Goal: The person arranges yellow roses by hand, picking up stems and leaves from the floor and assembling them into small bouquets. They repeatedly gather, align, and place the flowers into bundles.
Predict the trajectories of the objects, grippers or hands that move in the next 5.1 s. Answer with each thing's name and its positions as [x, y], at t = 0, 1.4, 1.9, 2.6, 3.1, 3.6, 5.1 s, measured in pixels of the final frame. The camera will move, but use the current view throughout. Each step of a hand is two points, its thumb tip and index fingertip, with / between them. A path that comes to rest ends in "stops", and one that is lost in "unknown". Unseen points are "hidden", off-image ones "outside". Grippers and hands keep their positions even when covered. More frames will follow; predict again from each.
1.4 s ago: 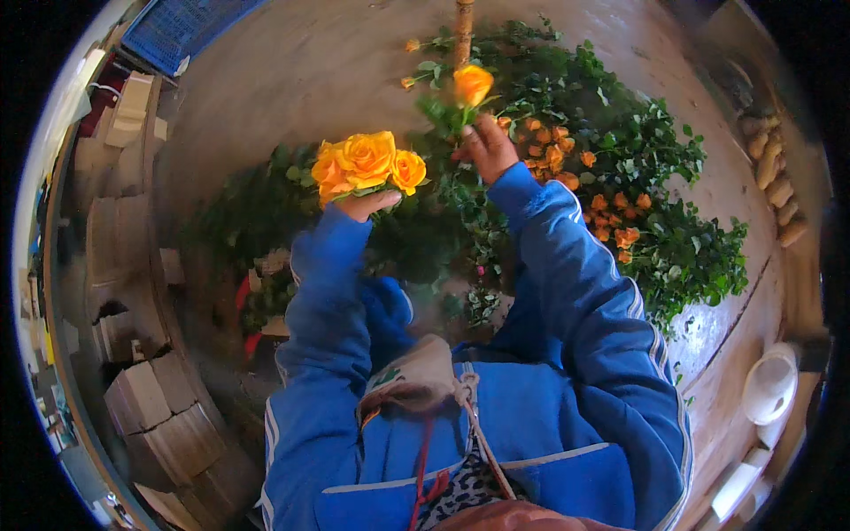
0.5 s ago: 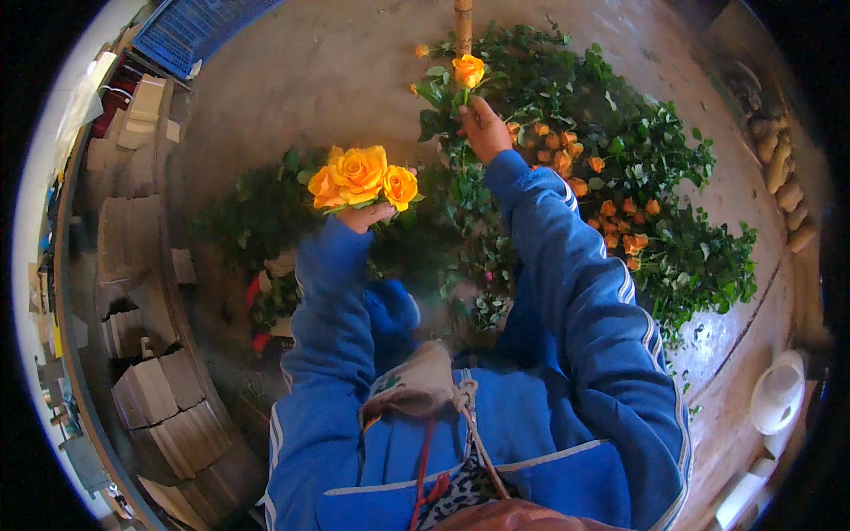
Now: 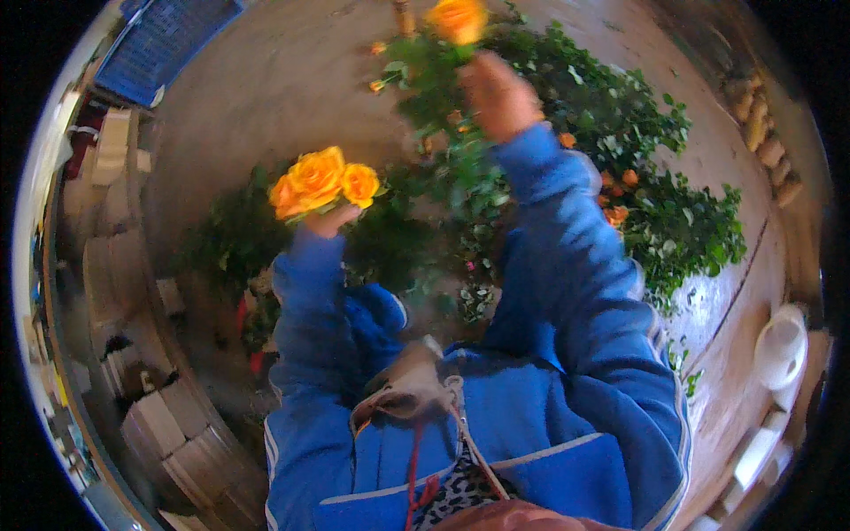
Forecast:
small bunch of yellow roses: [323, 187] [340, 167] [353, 171] [356, 171] [348, 179] [348, 176] [342, 181]
left hand: [357, 206]/[353, 171] [382, 180]/[372, 153] [397, 195]/[387, 158] [386, 188]/[374, 151] [382, 194]/[386, 175] [395, 201]/[390, 164] [338, 169]/[363, 167]
right hand: [468, 82]/[472, 66] [435, 194]/[420, 169] [443, 208]/[433, 183] [476, 157]/[484, 155] [428, 200]/[427, 188] [415, 210]/[425, 194] [462, 154]/[455, 158]

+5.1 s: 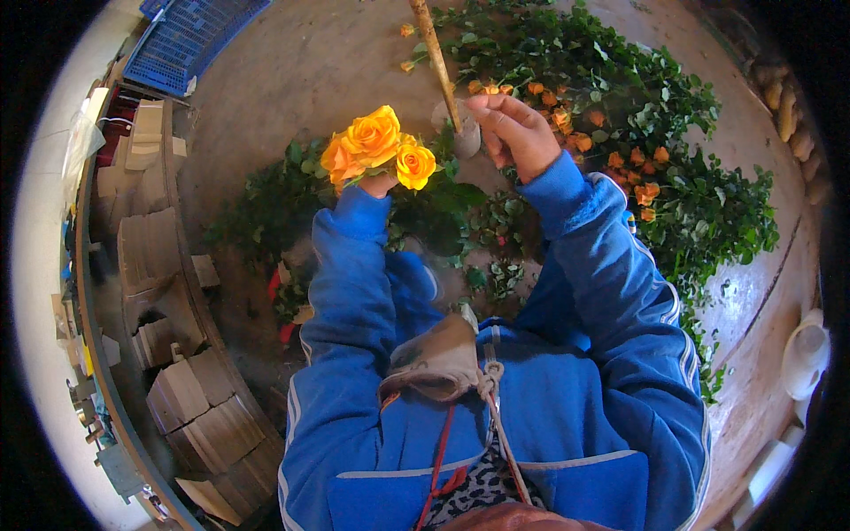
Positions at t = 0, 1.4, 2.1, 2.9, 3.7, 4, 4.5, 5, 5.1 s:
small bunch of yellow roses: [375, 150] [382, 139] [262, 199] [332, 149] [359, 122] [374, 107] [277, 126] [287, 139] [285, 143]
pair of yellow roses: hidden hidden [657, 103] [811, 330] hidden hidden hidden hidden hidden
single yellow rose: hidden hidden hidden hidden hidden hidden [491, 38] [444, 88] [430, 100]
left hand: [370, 138]/[395, 136] [406, 162]/[381, 123] [250, 181]/[258, 166] [337, 120]/[349, 113] [395, 153]/[367, 123] [397, 162]/[377, 125] [311, 145]/[307, 140] [318, 159]/[323, 151] [320, 159]/[323, 150]
right hand: [483, 112]/[477, 117] [418, 165]/[415, 139] [664, 83]/[652, 79] [804, 282]/[816, 269] [543, 234]/[544, 203] [380, 143]/[385, 110] [468, 65]/[475, 55] [441, 115]/[446, 103] [433, 125]/[440, 116]

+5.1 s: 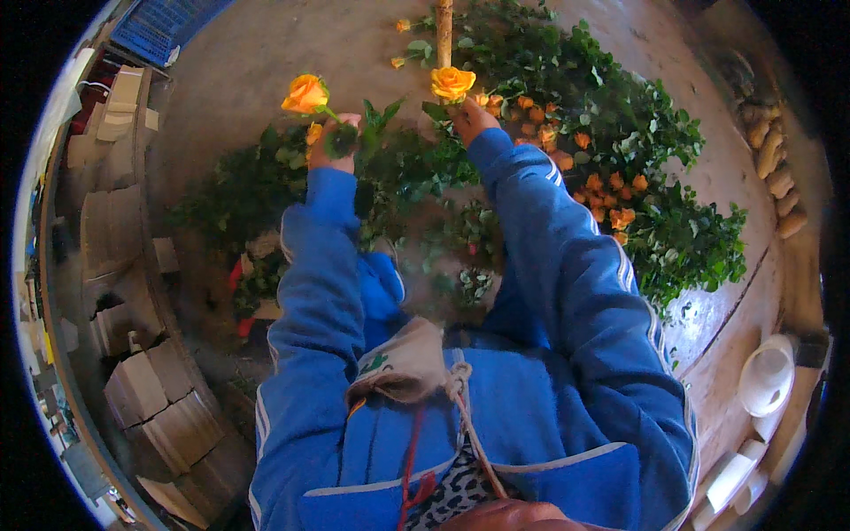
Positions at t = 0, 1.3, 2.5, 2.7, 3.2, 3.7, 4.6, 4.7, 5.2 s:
small bunch of yellow roses: [316, 106] [411, 43] hidden hidden hidden hidden hidden hidden hidden
single yellow rose: [452, 89] [595, 376] hidden hidden hidden hidden hidden hidden hidden
small bunch of yellow and orange roses: hidden hidden hidden [304, 202] [304, 202] [316, 204] [170, 229] [152, 221] [400, 77]
left hand: [349, 127]/[352, 119] [415, 79]/[422, 73] [290, 249]/[294, 242] [310, 320]/[307, 312] [322, 252]/[306, 234] [342, 223]/[323, 210] [203, 250]/[202, 229] [184, 237]/[182, 218] [434, 121]/[416, 80]
right hand: [452, 111]/[457, 105] [603, 394]/[605, 388] [708, 394]/[699, 337] [631, 459]/[581, 374] [548, 304]/[483, 208] [589, 247]/[595, 230] [566, 231]/[570, 209] [563, 226]/[566, 204] [433, 125]/[444, 85]

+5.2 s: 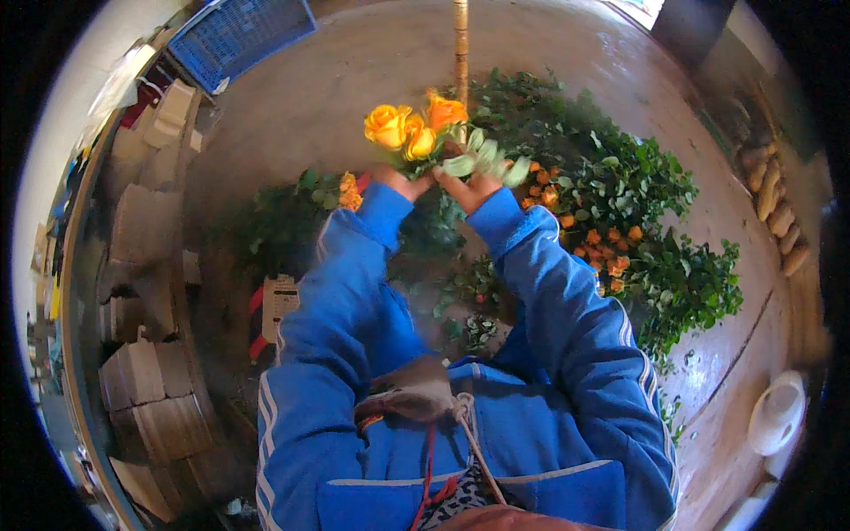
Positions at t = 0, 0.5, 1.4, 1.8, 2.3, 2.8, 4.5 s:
small bunch of yellow and orange roses: [414, 135] [416, 150] [307, 161] [352, 147] [366, 149] [374, 154] [386, 133]
single yellow rose: hidden hidden [590, 128] [485, 132] [469, 114] [465, 105] hidden
left hand: [439, 173]/[426, 140] [443, 178]/[435, 161] [336, 166]/[322, 162] [376, 165]/[358, 158] [389, 176]/[376, 163] [394, 178]/[377, 173] [401, 164]/[380, 160]
right hand: [438, 172]/[447, 142] [483, 225]/[483, 207] [565, 142]/[570, 135] [481, 153]/[492, 150] [467, 141]/[473, 136] [475, 139]/[482, 129] [494, 147]/[501, 141]

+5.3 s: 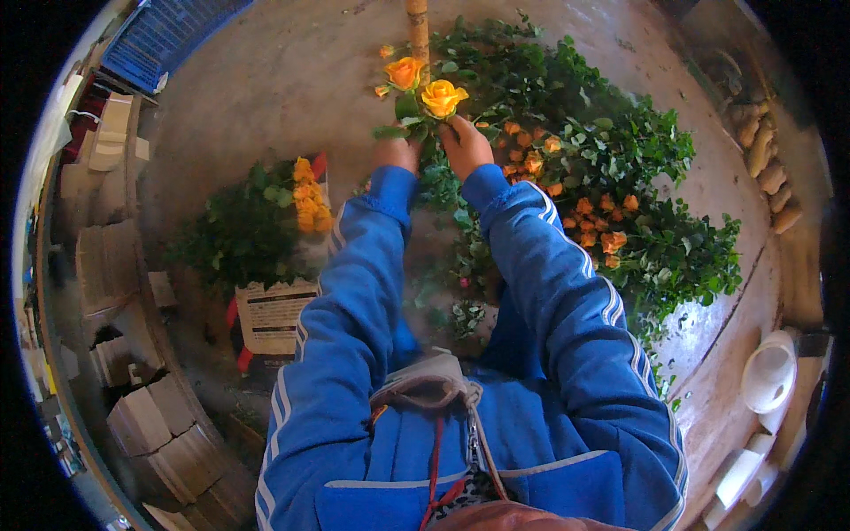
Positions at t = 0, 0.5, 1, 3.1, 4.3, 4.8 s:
small bunch of yellow and orange roses: [406, 85] [324, 101] hidden hidden hidden hidden
single yellow rose: [442, 104] [659, 118] [714, 316] hidden hidden hidden
large open yellow rose: hidden hidden hidden [353, 255] hidden [50, 312]
left hand: [423, 133]/[408, 128] [396, 130]/[387, 122] [547, 224]/[545, 204] [303, 234]/[304, 224] [48, 382]/[47, 368] [75, 252]/[83, 224]
right hand: [442, 128]/[448, 124] [638, 150]/[632, 137] [720, 357]/[722, 345] [556, 218]/[562, 201] [570, 258]/[577, 237] [563, 256]/[575, 236]

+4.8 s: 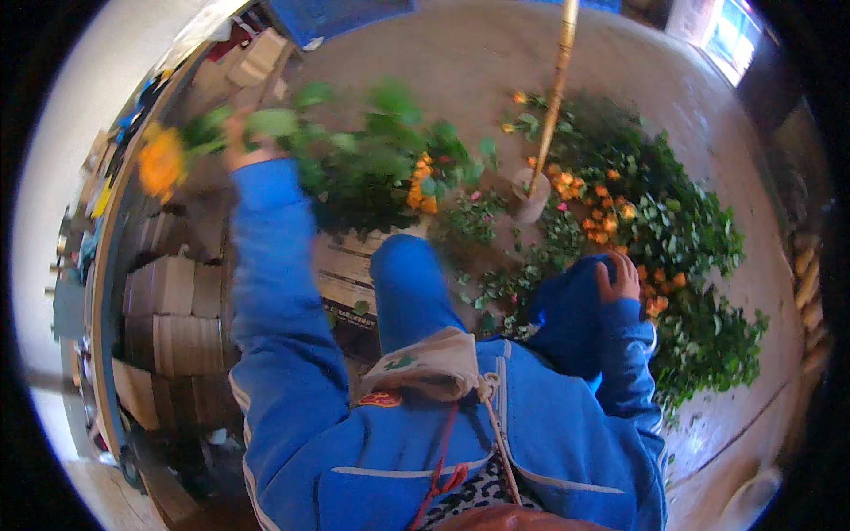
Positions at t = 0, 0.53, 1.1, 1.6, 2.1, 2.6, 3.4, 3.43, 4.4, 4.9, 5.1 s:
large open yellow rose: [170, 157] [524, 178] [573, 364] [580, 432] hidden hidden hidden hidden hidden hidden hidden
large bunch of yellow roses: [398, 189] [398, 189] [398, 189] [398, 189] [398, 189] [398, 189] [398, 189] [398, 189] [401, 183] [308, 165] [227, 169]
left hand: [234, 122]/[248, 111] [533, 173]/[526, 142] [508, 219]/[516, 196] [457, 217]/[464, 199] [356, 224]/[358, 187] [395, 205]/[403, 170] [396, 206]/[408, 193] [396, 205]/[408, 192] [398, 204]/[407, 197] [306, 185]/[303, 175] [235, 178]/[223, 176]
right hand: [602, 266]/[613, 253] [517, 195]/[533, 159] [727, 318]/[735, 292] [595, 460]/[603, 449] [605, 317]/[627, 289] [599, 265]/[615, 243] [603, 248]/[616, 232] [602, 248]/[616, 233] [599, 245]/[603, 230] [592, 248]/[597, 234] [592, 256]/[598, 241]

